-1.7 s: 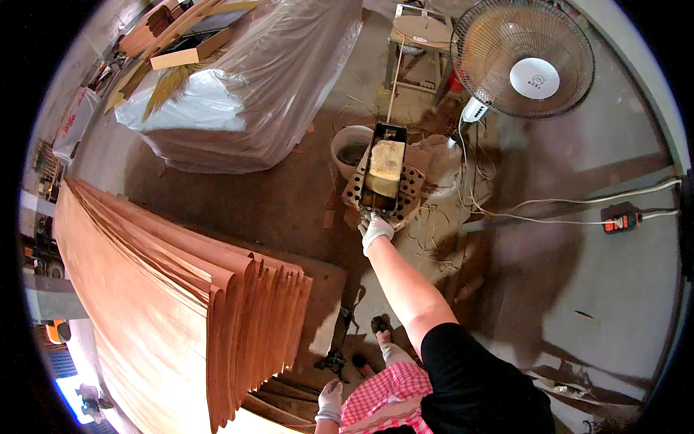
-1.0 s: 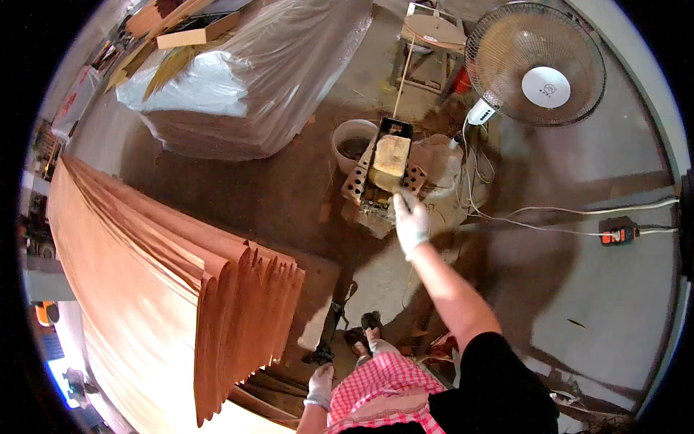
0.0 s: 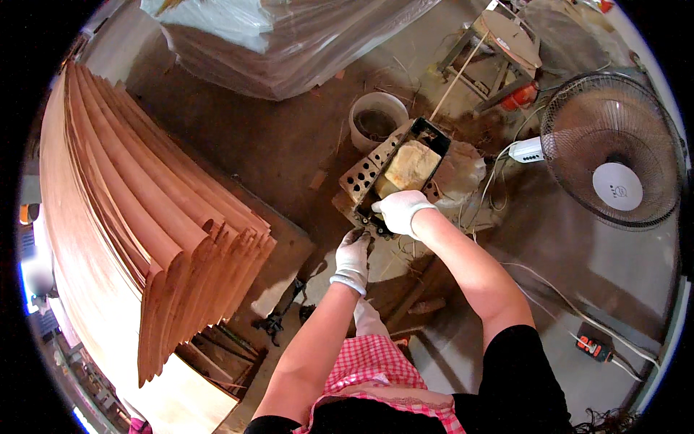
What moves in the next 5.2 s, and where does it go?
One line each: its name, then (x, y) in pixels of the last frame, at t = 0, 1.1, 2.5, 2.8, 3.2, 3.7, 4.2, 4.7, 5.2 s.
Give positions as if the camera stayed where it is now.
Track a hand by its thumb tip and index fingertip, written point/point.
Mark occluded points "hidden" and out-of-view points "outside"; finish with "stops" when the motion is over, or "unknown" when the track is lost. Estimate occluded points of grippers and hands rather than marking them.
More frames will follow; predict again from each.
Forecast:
thin brown paper tape: (455, 79) (373, 220) (376, 221) (373, 222) (376, 221) (368, 222) (371, 230) (341, 282) (233, 418)
left hand: (366, 232)/(364, 226) (375, 223)/(369, 219) (367, 226)/(365, 223) (362, 225)/(362, 223) (377, 225)/(368, 218) (360, 228)/(358, 224) (368, 232)/(363, 231) (311, 338)/(312, 341) (242, 416)/(238, 414)
right hand: (396, 217)/(379, 210) (394, 211)/(383, 208) (387, 207)/(383, 207) (386, 215)/(382, 214) (385, 214)/(382, 214) (384, 214)/(382, 215) (388, 197)/(382, 188) (337, 316)/(329, 302) (241, 407)/(247, 400)

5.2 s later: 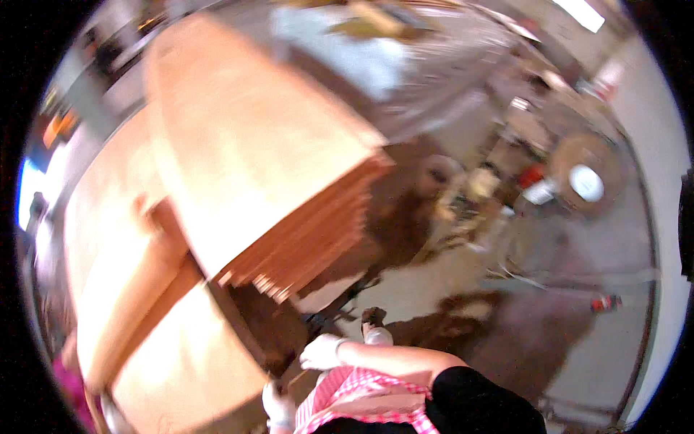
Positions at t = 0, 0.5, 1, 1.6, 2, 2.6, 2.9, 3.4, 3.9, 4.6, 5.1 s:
thin brown paper tape: (293, 376) (271, 410) (211, 420) (162, 431) (160, 424) (167, 423) (165, 416) (163, 422) (171, 419) stops
left hand: (285, 389)/(281, 386) (257, 420)/(255, 421) (200, 425)/(199, 425) outside/(162, 429) (153, 423)/(153, 422) (157, 420)/(157, 421) (153, 420)/(154, 421) (137, 429)/(138, 431) (146, 430)/(147, 431) stops
right hand: (306, 366)/(310, 363) (286, 398)/(292, 396) (219, 416)/(227, 413) (161, 432)/(165, 430) (161, 422)/(166, 421) (168, 420)/(173, 416) (174, 416)/(178, 411) (204, 406)/(209, 401) (223, 389)/(228, 389) (219, 398)/(223, 399) (218, 403)/(225, 398)

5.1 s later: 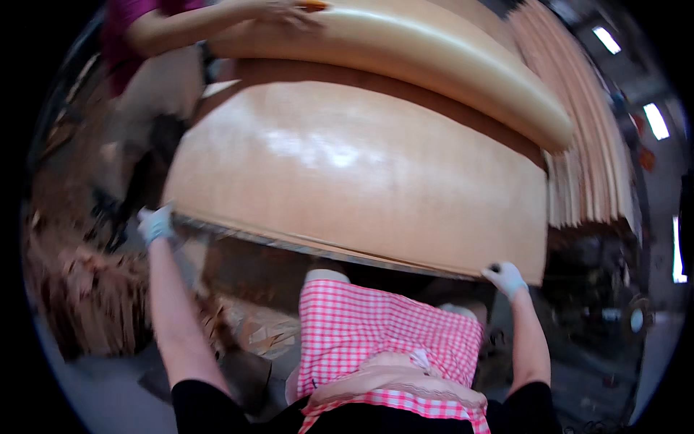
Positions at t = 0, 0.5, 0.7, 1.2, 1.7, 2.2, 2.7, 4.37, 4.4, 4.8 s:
thin brown paper tape: (331, 244) (348, 254) (403, 260) (454, 265) (477, 268) (578, 290) (486, 277) (323, 247) (324, 247) (310, 241)
left hand: (168, 204)/(143, 210) (162, 203)/(134, 211) (204, 187)/(174, 174) (431, 257)/(425, 217) (419, 257)/(415, 214) unknown
right hand: (483, 272)/(489, 272) (470, 275)/(478, 276) (466, 270)/(474, 269) (477, 269)/(476, 266) (527, 278)/(527, 275) (535, 281)/(535, 282) (493, 278)/(491, 279) (488, 271)/(489, 274) (488, 270)/(489, 273) (476, 269)/(478, 274)

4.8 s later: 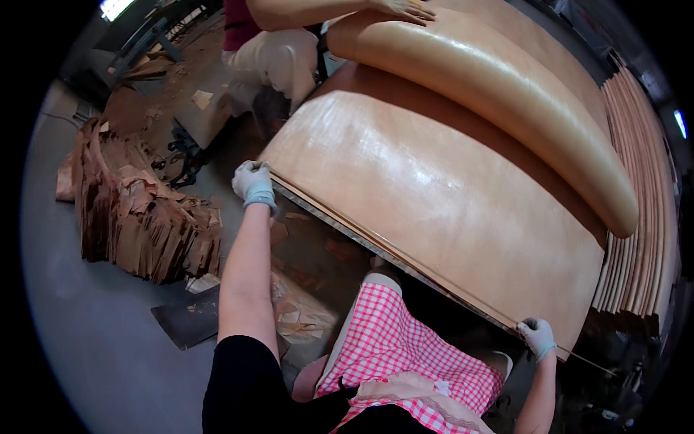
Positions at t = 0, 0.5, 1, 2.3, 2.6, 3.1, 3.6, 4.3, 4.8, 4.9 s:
thin brown paper tape: (390, 248) (426, 272) (494, 312) (546, 362) (444, 286) (406, 262) (442, 281) (515, 325) (587, 367) (582, 361)
left hand: (261, 166)/(254, 168) (258, 163)/(229, 160) (489, 304)/(494, 263) (499, 347)/(500, 341) (359, 231)/(358, 228) (267, 166)/(261, 167) (275, 160)/(246, 151) (485, 303)/(494, 260) (485, 300)/(494, 265) (495, 308)/(500, 285)
right hand: (520, 324)/(519, 329) (512, 327)/(518, 329) (504, 319)/(507, 320) (504, 351)/(507, 340) (519, 334)/(518, 332) (530, 336)/(533, 337) (516, 329)/(521, 332) (551, 349)/(551, 346) (564, 351)/(562, 352) (553, 343)/(552, 343)

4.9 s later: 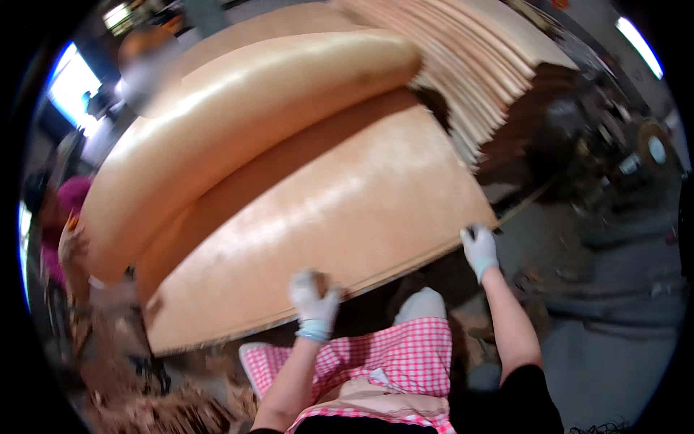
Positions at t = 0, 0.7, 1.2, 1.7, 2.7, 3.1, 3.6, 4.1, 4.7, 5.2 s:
thin brown paper tape: (518, 206) (368, 322) (250, 316) (243, 325) (363, 283) (384, 275) (445, 257) (372, 324) (248, 324) (255, 320)
left hand: (339, 288)/(317, 272) (318, 332)/(318, 328) (183, 337)/(183, 338) (163, 341)/(162, 344) (317, 296)/(281, 266) (309, 301)/(277, 269) (358, 311)/(344, 298) (316, 340)/(315, 337) (170, 341)/(170, 344) (165, 343)/(165, 344)
right hand: (459, 233)/(464, 232) (299, 342)/(300, 314) (393, 265)/(397, 262) (379, 278)/(390, 271) (413, 261)/(414, 257) (488, 225)/(490, 221) (386, 290)/(387, 282) (305, 346)/(303, 322) (411, 262)/(418, 258) (385, 272)/(396, 264)

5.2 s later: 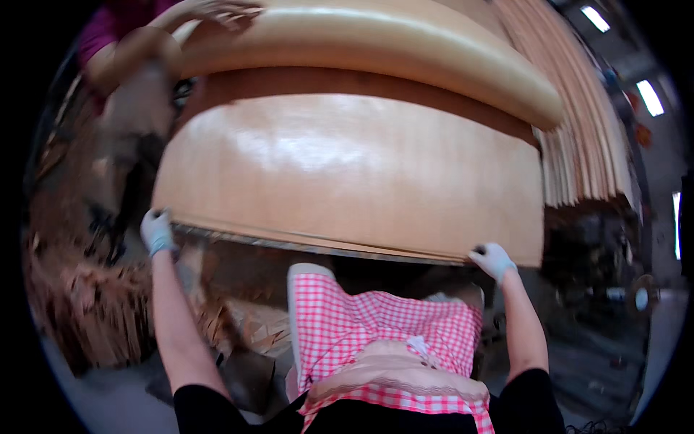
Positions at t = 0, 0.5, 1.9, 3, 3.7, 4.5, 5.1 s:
thin brown paper tape: (323, 239) (394, 246) (520, 273) (343, 243) (470, 254) (511, 285) (324, 243)
left hand: (159, 215)/(156, 216) (298, 213)/(268, 188) (465, 285)/(463, 270) (158, 211)/(140, 209) (408, 246)/(395, 201) (457, 293)/(456, 283) (164, 221)/(160, 222)
right hand: (466, 253)/(471, 251) (453, 254)/(460, 252) (476, 275)/(473, 274) (472, 255)/(479, 253) (524, 259)/(523, 256) (455, 294)/(453, 285) (489, 254)/(492, 253)

